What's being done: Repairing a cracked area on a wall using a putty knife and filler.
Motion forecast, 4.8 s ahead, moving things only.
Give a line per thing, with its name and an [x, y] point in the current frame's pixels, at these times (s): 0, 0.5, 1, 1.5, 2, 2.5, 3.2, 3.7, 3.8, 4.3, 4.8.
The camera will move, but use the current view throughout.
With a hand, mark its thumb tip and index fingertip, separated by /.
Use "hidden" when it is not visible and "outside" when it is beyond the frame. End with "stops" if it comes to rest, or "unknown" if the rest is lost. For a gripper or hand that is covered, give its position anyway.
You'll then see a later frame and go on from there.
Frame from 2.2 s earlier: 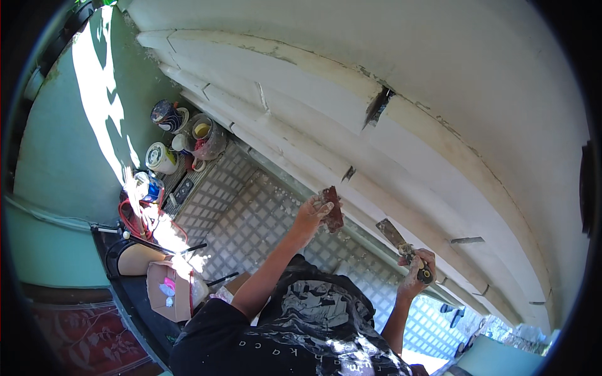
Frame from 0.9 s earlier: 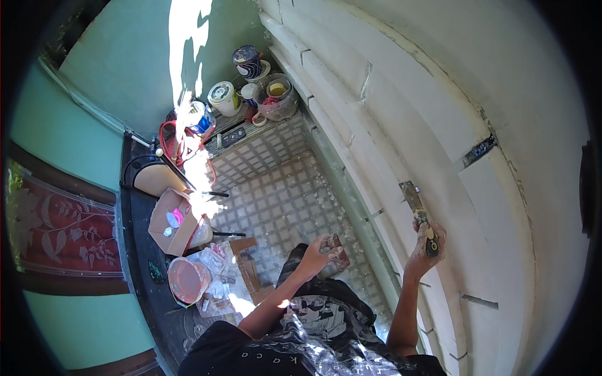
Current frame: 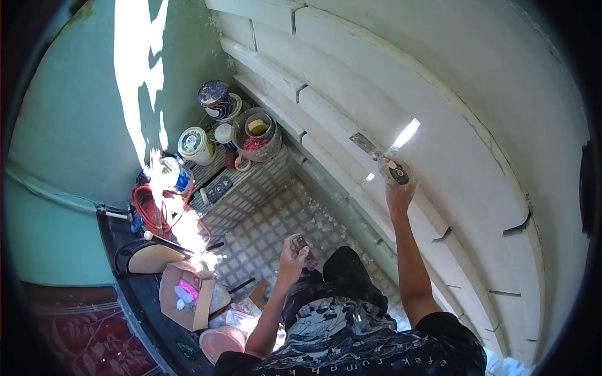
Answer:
putty knife with black and yellow handle: [379, 158] [348, 127] [318, 99] [274, 71] [241, 48] [247, 50] [233, 80] [291, 124] [297, 128] [329, 155] [314, 136]
scraper with reddish-brown handle: [304, 252] [288, 218] [266, 192] [233, 172] [218, 176] [214, 202] [208, 172] [219, 76] [229, 58] [238, 56] [265, 114]
left hand: [305, 248]/[300, 235] [284, 211]/[278, 203] [262, 185]/[258, 182] [232, 168]/[231, 164] [219, 171]/[218, 168] [210, 200]/[212, 197] [214, 169]/[214, 169] [222, 78]/[223, 61] [229, 61]/[229, 43] [236, 58]/[236, 44] [266, 118]/[266, 103]
right hand: [382, 166]/[388, 161] [350, 135]/[357, 129] [320, 103]/[325, 97] [275, 74]/[280, 73] [239, 47]/[248, 45] [245, 51]/[252, 50] [239, 86]/[235, 82] [299, 132]/[301, 127] [306, 139]/[308, 133] [334, 168]/[337, 164] [326, 149]/[332, 137]

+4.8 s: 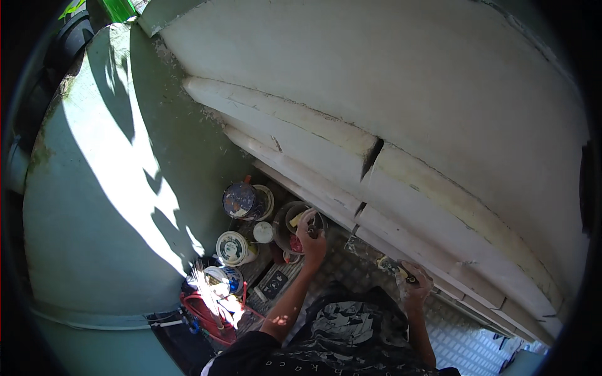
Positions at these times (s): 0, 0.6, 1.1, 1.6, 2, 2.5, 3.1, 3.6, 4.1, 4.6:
putty knife with black and yellow handle: [385, 263] [394, 258] [387, 259] [404, 255] [396, 259] [315, 124] [265, 100] [241, 87] [228, 86] [205, 79]
scraper with reddish-brown handle: [314, 228] [322, 196] [211, 129] [214, 127] [301, 229] [312, 286] [305, 308] [292, 300] [272, 296] [265, 289]
left hand: [316, 231]/[313, 215] [317, 185]/[324, 156] [211, 133]/[205, 106] [206, 129]/[199, 100] [302, 231]/[299, 213] [316, 288]/[311, 270] [308, 306]/[302, 293] [296, 298]/[290, 284] [277, 295]/[273, 281] [271, 287]/[264, 274]
right hand: [399, 273]/[405, 263] [413, 264]/[410, 255] [410, 266]/[405, 258] [425, 263]/[417, 257] [408, 278]/[422, 261] [310, 133]/[324, 115] [261, 96]/[267, 86] [240, 76]/[247, 66] [225, 82]/[231, 74] [204, 74]/[207, 67]

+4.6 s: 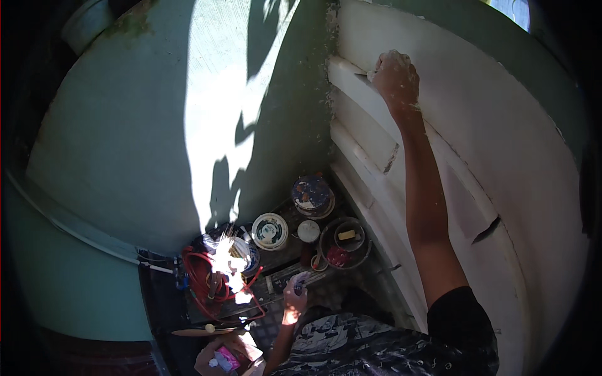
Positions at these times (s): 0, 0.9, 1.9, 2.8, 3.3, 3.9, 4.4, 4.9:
putty knife with black and yellow handle: [372, 76] [342, 66] [340, 65] [428, 262] [506, 351] hidden hidden [517, 349]
scraper with reddish-brown handle: [298, 288] [288, 297] [303, 298] [312, 292] [347, 294] [365, 358] [376, 373] [390, 349]
left hand: [303, 288]/[305, 274] [295, 295]/[292, 283] [308, 298]/[308, 284] [314, 296]/[324, 286] [354, 299]/[371, 286] [375, 358]/[383, 343] [388, 372]/[389, 358] [400, 345]/[406, 333]
right hand: [374, 72]/[380, 68] [352, 55]/[354, 55] [346, 57]/[352, 57] [423, 280]/[443, 272] [488, 362]/[500, 373] unknown

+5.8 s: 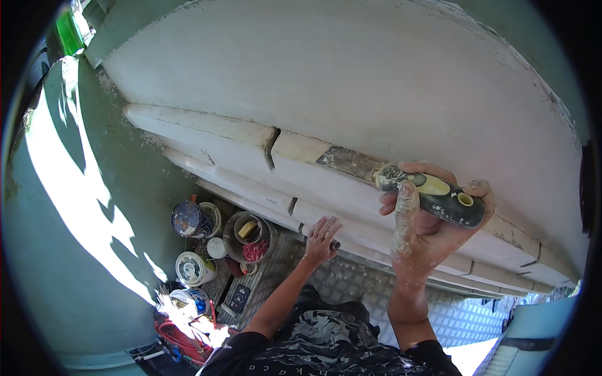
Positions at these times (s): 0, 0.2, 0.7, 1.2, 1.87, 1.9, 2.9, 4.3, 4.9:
putty knife with black and yellow handle: [395, 179] [402, 186] [362, 170] [387, 196] [403, 257] [406, 258] [384, 242] [249, 185] [197, 161]
scraper with reddish-brown handle: [321, 238] [329, 243] [335, 249] [339, 245] [307, 306] [310, 307] [359, 320] [261, 330] [270, 337]
left hand: [333, 242]/[339, 224] [334, 242]/[342, 228] [337, 243]/[345, 229] [339, 243]/[347, 228] [305, 310]/[305, 295] [310, 312]/[309, 298] [363, 324]/[362, 311] [265, 329]/[255, 320] [276, 333]/[267, 329]
right hand: [404, 186]/[457, 184] [415, 188]/[467, 188] [375, 176]/[440, 168] [404, 208]/[463, 206] [408, 271]/[415, 262] [413, 271]/[420, 262] [390, 249]/[393, 243] [251, 190]/[254, 183] [199, 166]/[198, 161]

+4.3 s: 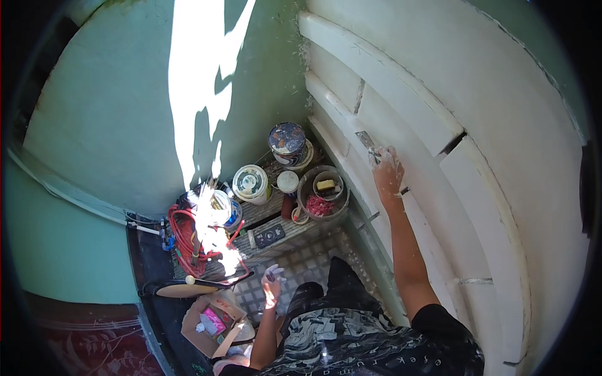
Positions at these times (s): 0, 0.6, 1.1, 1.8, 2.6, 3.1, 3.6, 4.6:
putty knife with black and yellow handle: [373, 151] [331, 101] [312, 81] [348, 239] [404, 295] [450, 341] outside [453, 375]
scraper with reddish-brown handle: [273, 276] [275, 288] [277, 296] [282, 264] [310, 269] [363, 302] [436, 319] [460, 333]
left hand: [278, 278]/[275, 265] [284, 288]/[277, 279] [285, 294]/[275, 287] [283, 260]/[280, 250] [311, 258]/[309, 251] [369, 300]/[370, 296] [443, 309]/[456, 312] [458, 345]/[458, 344]
right hand: [372, 156]/[378, 153] [330, 106]/[331, 102] [315, 86]/[315, 84] [349, 247]/[356, 242] [407, 306]/[419, 289] [440, 353]/[454, 341] outside [446, 372]/outside

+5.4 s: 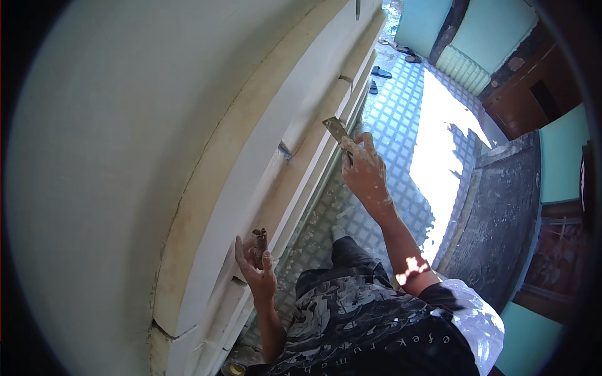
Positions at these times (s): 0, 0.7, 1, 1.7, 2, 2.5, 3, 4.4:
putty knife with black and yellow handle: [344, 141] [357, 111] [360, 106] [350, 132] [350, 133] [343, 135] [332, 167] [312, 175]
scraper with reddish-brown handle: [260, 247] [269, 235] [272, 234] [272, 236] stops
left hand: [265, 253]/[235, 237] [275, 241]/[260, 222] [278, 241]/[264, 222] [276, 242]/[267, 224] [275, 241]/[266, 223] [274, 241]/[265, 223] [274, 244]/[267, 227] [275, 243]/[271, 226]
right hand: [347, 154]/[344, 141] [366, 122]/[364, 114] [366, 118]/[366, 109] [355, 145]/[357, 137] [354, 145]/[358, 138] [345, 144]/[348, 139] [331, 177]/[335, 172] [312, 191]/[314, 175]

